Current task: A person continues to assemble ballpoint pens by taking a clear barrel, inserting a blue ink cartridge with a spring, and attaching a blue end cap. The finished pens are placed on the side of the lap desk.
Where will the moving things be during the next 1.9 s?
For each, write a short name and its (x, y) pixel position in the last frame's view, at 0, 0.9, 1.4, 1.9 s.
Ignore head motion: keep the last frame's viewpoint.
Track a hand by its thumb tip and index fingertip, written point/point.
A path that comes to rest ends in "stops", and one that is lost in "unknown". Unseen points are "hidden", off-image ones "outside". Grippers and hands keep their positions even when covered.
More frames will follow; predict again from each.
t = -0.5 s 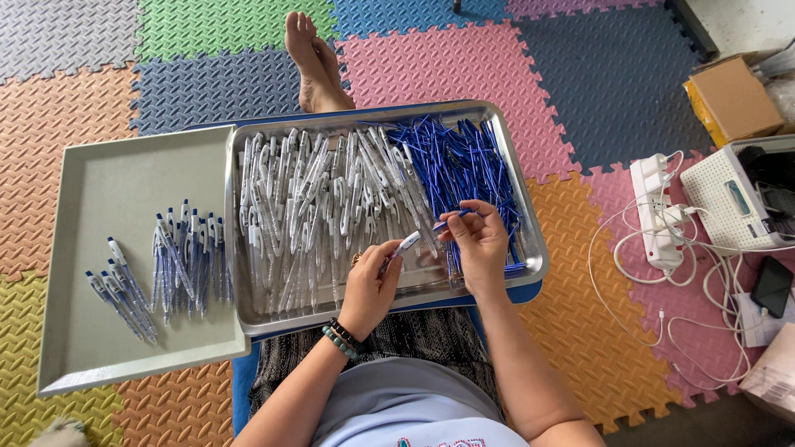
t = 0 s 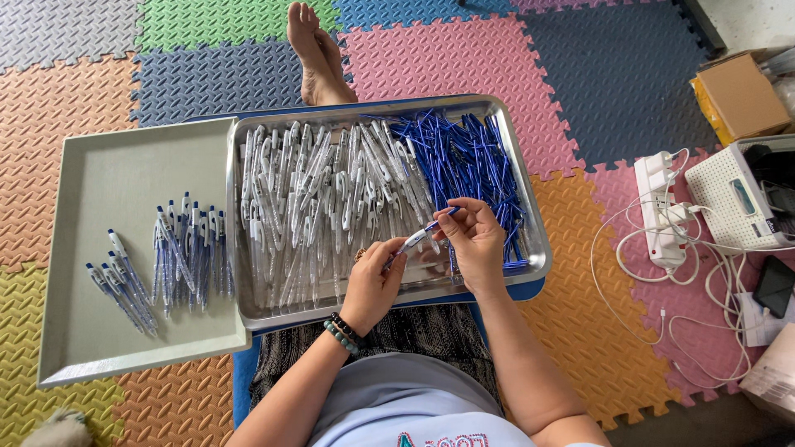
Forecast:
right hand: (440, 216)/(449, 203) (429, 222)/(433, 211) (435, 219)/(427, 216) (427, 226)/(421, 227)

